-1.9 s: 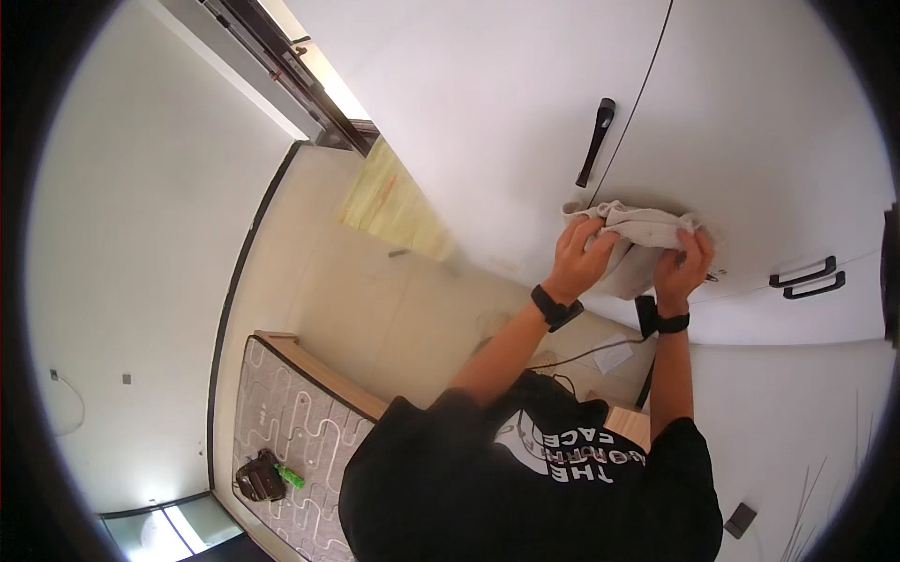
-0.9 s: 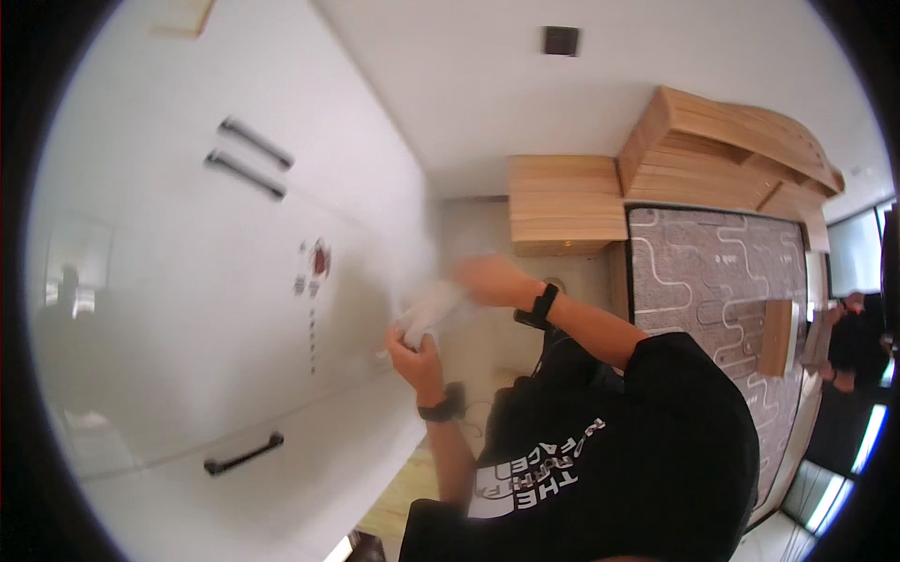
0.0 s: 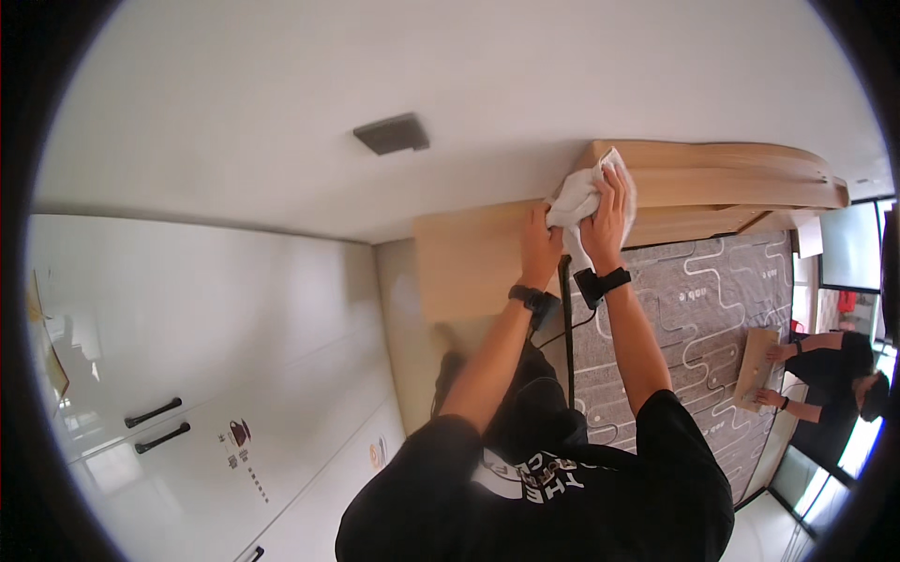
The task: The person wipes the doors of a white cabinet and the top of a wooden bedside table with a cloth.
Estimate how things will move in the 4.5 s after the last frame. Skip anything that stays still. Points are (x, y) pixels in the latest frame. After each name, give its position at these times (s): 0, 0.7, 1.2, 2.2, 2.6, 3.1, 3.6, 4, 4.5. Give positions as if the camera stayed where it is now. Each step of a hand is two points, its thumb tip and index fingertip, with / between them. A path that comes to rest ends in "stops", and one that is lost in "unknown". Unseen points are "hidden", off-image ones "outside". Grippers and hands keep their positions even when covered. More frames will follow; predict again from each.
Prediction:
off-white cleaning cloth: (582, 201) (493, 285) (492, 282) (504, 307) (430, 307) (232, 443) (160, 493) (186, 469) (218, 430)
left hand: (557, 225)/(551, 205) (452, 290)/(448, 276) (474, 310)/(473, 291) (487, 320)/(489, 306) (432, 332)/(429, 318) (269, 469)/(245, 465) (199, 513)/(174, 515) (220, 485)/(197, 491) (256, 447)/(233, 450)
right hand: (598, 207)/(596, 182) (500, 287)/(506, 266) (498, 289)/(508, 269) (527, 315)/(518, 294) (464, 298)/(452, 283) (244, 411)/(221, 418) (152, 463)/(141, 466) (177, 436)/(165, 441) (209, 410)/(206, 415)

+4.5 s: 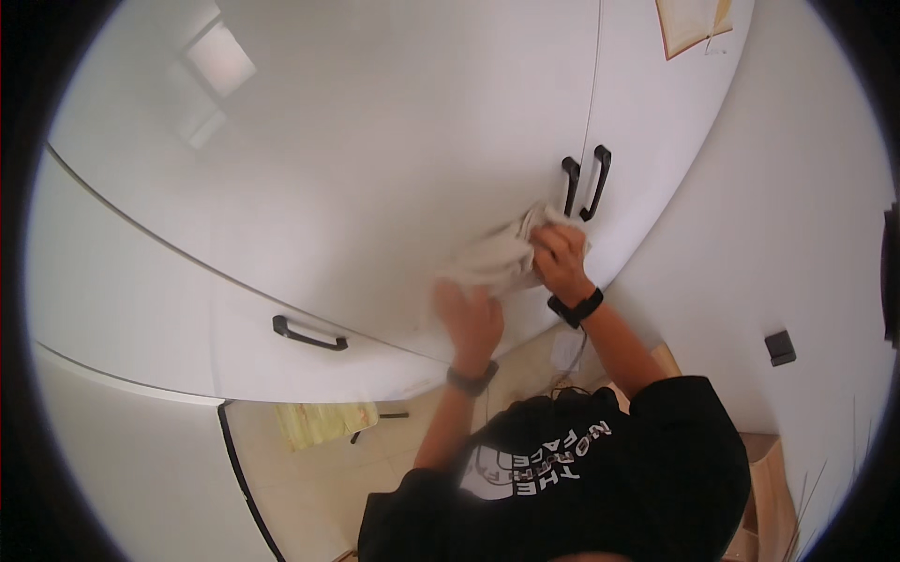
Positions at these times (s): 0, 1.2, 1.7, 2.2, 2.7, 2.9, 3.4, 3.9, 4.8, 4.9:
off-white cleaning cloth: (503, 254) (578, 161) (491, 260) (432, 265) (402, 335) (394, 346) (373, 350) (375, 354) (554, 413) (569, 405)
left hand: (484, 300)/(479, 275) (552, 210)/(549, 179) (489, 288)/(469, 274) (426, 297)/(408, 276) (400, 353)/(376, 345) (384, 359)/(361, 347) (367, 364)/(339, 352) (363, 365)/(352, 355) (538, 398)/(541, 376) (539, 384)/(553, 366)
right hand: (537, 245)/(537, 245) (603, 153)/(630, 149) (533, 259)/(525, 247) (481, 248)/(471, 240) (427, 323)/(410, 325) (415, 331)/(399, 331) (401, 334)/(390, 331) (408, 368)/(398, 363) (569, 452)/(574, 436) (590, 436)/(600, 419)

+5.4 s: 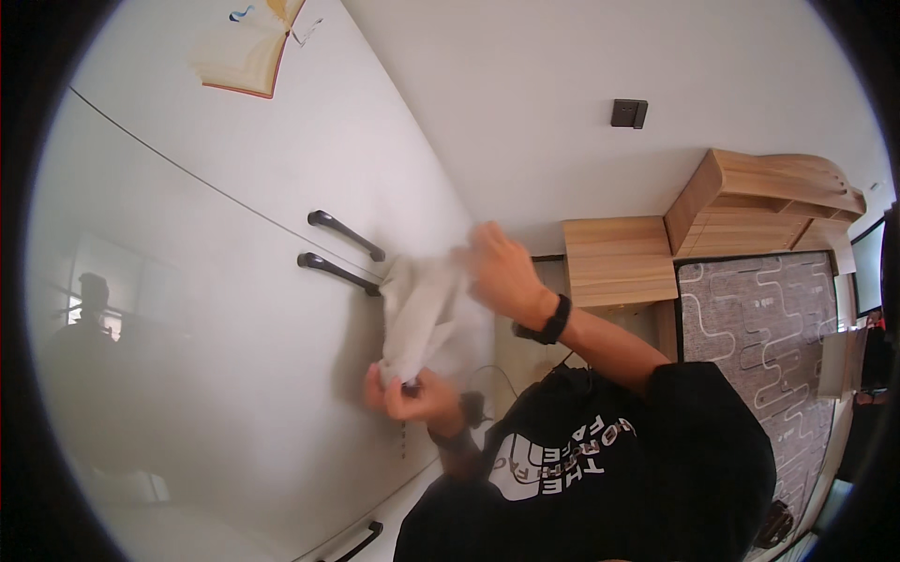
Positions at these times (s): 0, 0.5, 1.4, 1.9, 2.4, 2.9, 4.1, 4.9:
off-white cleaning cloth: (419, 312) (359, 301) (385, 274) (358, 140) (412, 157) (372, 105) (233, 376) (256, 376)
left hand: (403, 357)/(391, 375) (364, 362)/(363, 341) (387, 337)/(384, 313) (365, 190)/(361, 147) (419, 196)/(410, 190) (377, 143)/(371, 131) (247, 444)/(229, 436) (281, 391)/(236, 423)
right hand: (478, 268)/(465, 255) (370, 303)/(366, 257) (391, 247)/(382, 234) (363, 155)/(347, 102) (401, 194)/(395, 151) (379, 137)/(366, 123) (268, 344)/(211, 273) (268, 334)/(241, 313)

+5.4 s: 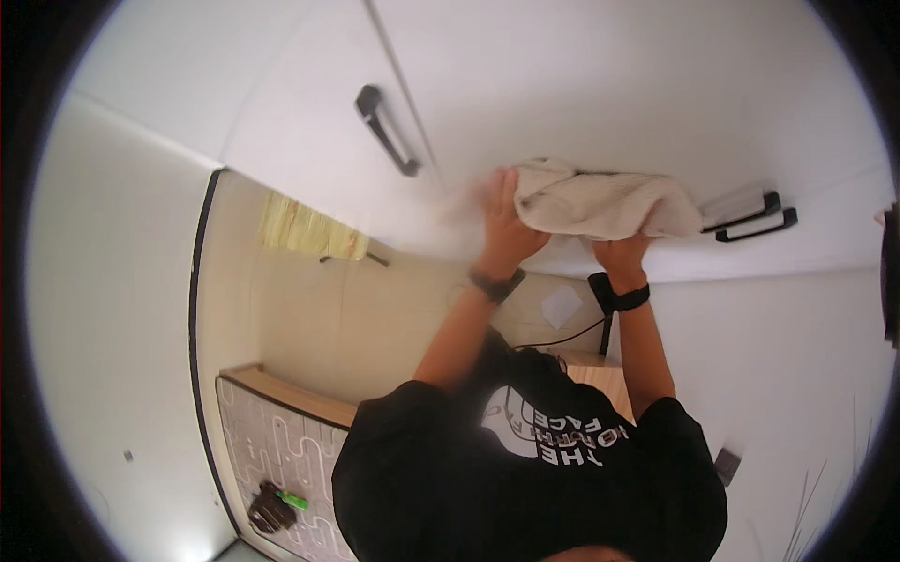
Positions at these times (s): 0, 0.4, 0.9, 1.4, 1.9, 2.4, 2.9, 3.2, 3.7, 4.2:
off-white cleaning cloth: (591, 201) (599, 183) (514, 218) (383, 188) (314, 116) (326, 130) (361, 147) (396, 146) (406, 143) (439, 135)
left hand: (558, 211)/(534, 177) (573, 197)/(557, 165) (463, 227)/(454, 195) (363, 192)/(334, 164) (337, 127)/(284, 106) (335, 131)/(287, 113) (363, 160)/(349, 138) (363, 145)/(366, 122) (367, 153)/(360, 115) (390, 153)/(369, 119)
right hand: (589, 214)/(626, 182) (621, 196)/(652, 165) (520, 234)/(549, 202) (412, 236)/(425, 199) (333, 153)/(321, 101) (344, 167)/(335, 114) (371, 183)/(377, 144) (384, 180)/(406, 150) (395, 168)/(446, 127) (446, 144)/(465, 93)

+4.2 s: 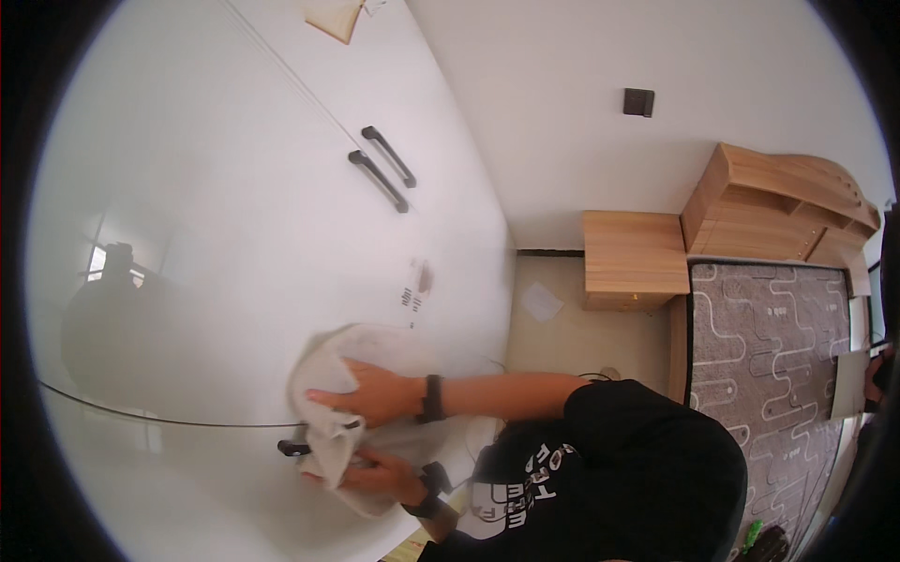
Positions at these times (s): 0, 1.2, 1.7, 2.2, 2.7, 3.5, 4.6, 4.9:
off-white cleaning cloth: (337, 414) (360, 299) (271, 210) (309, 206) (296, 263) (333, 281) (319, 481) (404, 455)
left hand: (350, 450)/(320, 458) (372, 335)/(348, 324) (276, 270)/(228, 247) (325, 262)/(290, 237) (235, 255)/(189, 210) (341, 287)/(334, 278) (349, 496)/(320, 504) (426, 462)/(398, 463)
right hand: (347, 410)/(303, 392) (380, 281)/(352, 242) (314, 208)/(276, 140) (332, 193)/(306, 124) (275, 204)/(248, 156) (355, 273)/(332, 264) (320, 500)/(280, 486) (414, 451)/(390, 446)

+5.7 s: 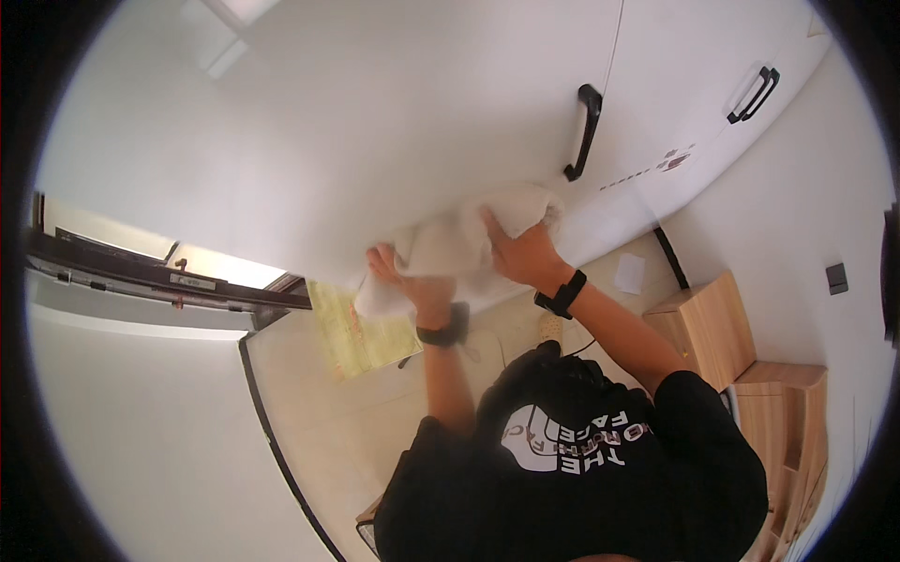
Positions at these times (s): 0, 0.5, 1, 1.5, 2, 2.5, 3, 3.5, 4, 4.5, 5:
off-white cleaning cloth: (450, 243) (401, 232) (408, 231) (398, 224) (396, 243) (408, 258) (360, 227) (428, 265) (391, 212) (448, 231) (468, 248)
left hand: (450, 246)/(399, 234) (369, 252)/(324, 244) (381, 263)/(340, 247) (390, 256)/(380, 226) (361, 252)/(355, 235) (388, 274)/(390, 250) (369, 269)/(341, 251) (415, 289)/(393, 272) (378, 248)/(317, 239) (429, 257)/(397, 232) (453, 259)/(443, 240)
right hand: (489, 246)/(473, 210) (449, 247)/(441, 197) (421, 249)/(406, 208) (381, 249)/(374, 215) (367, 268)/(358, 242) (398, 271)/(397, 249) (354, 243)/(337, 202) (433, 276)/(448, 249) (394, 227)/(392, 183) (469, 238)/(493, 201) (497, 245)/(510, 203)

